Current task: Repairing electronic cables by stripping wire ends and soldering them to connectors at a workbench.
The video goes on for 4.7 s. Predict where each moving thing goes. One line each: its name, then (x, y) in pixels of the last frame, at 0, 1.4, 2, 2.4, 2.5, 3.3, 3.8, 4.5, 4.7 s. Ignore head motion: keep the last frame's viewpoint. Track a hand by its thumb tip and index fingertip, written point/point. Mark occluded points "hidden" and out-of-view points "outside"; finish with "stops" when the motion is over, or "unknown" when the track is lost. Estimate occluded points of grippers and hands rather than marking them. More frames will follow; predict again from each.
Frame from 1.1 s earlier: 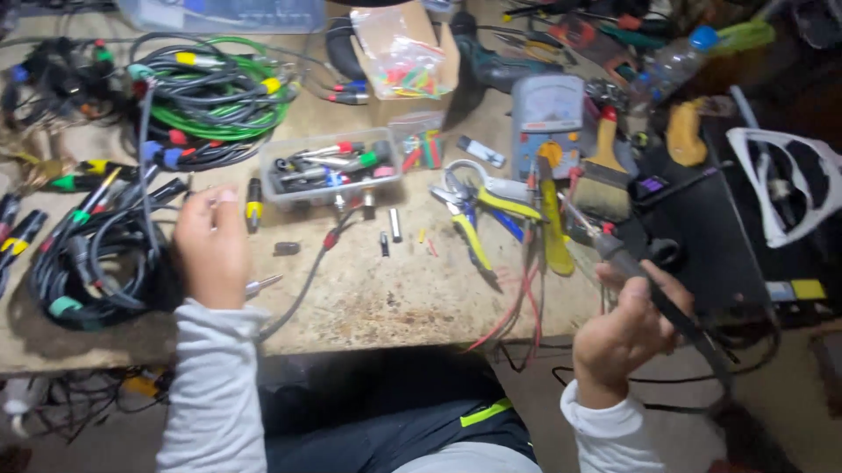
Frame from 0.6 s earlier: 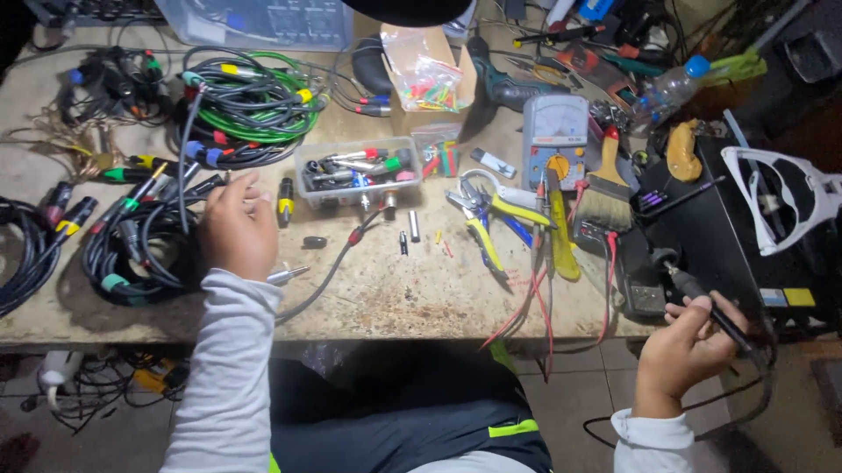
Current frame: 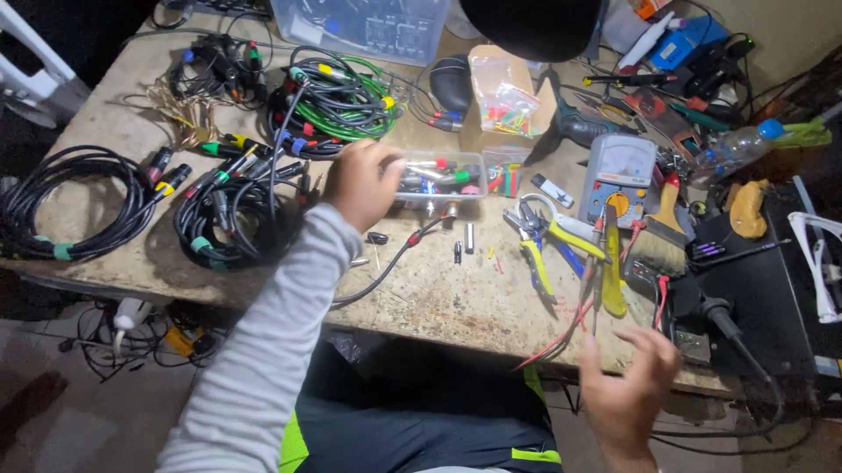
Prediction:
yellow-handled wire stripper: (543, 242) (460, 253) (456, 250) (460, 251) (461, 251) (461, 249) (468, 250) (455, 248) (455, 247)
small clear plastic box of connectors: (432, 177) (448, 186) stops
left hand: (396, 163)/(398, 157) (429, 192)/(431, 201) (433, 195)/(431, 203) (440, 198)/(441, 203) (436, 194)/(438, 200) (440, 194)/(440, 200) (439, 197)/(443, 203) (429, 200)/(440, 196) (434, 198)/(443, 196)
right hand: (591, 335)/(621, 332) (444, 283)/(467, 281) (439, 280)/(462, 275) (443, 279)/(464, 274) (444, 278)/(466, 274) (448, 276)/(468, 273) (464, 271)/(470, 273) (445, 282)/(463, 274) (444, 282)/(462, 274)

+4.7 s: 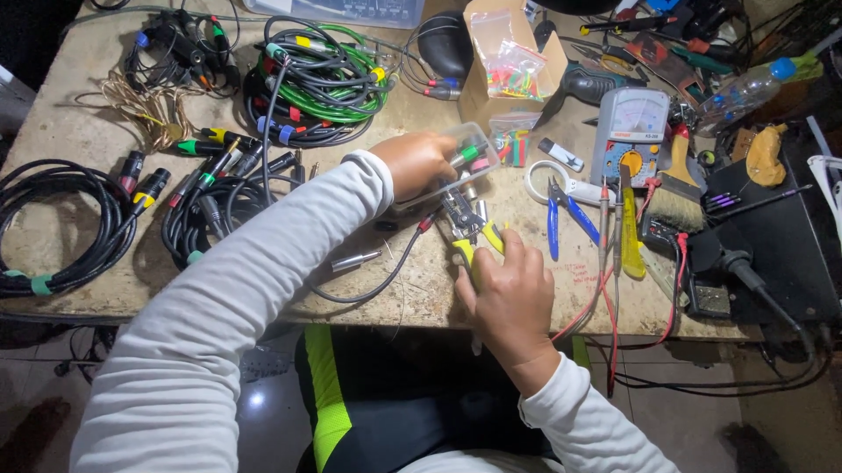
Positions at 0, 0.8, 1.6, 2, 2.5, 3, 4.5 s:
black soldering iron: (749, 276) (749, 276) (749, 276) (749, 276) (749, 276) (749, 276) (627, 264)
yellow-handled wire stripper: (471, 233) (472, 235) (567, 238) (574, 237) stops
left hand: (439, 179)/(448, 176) (450, 184)/(450, 183) (446, 178)/(443, 168) (431, 169)/(439, 179) (444, 202)/(456, 185) (430, 188)/(436, 169) (370, 217)/(380, 202)
right hand: (466, 272)/(484, 261) (463, 274)/(482, 263) (547, 277)/(570, 272) (486, 236)/(494, 223) (452, 205)/(457, 205) (548, 283)/(547, 270) (615, 269)/(626, 255)

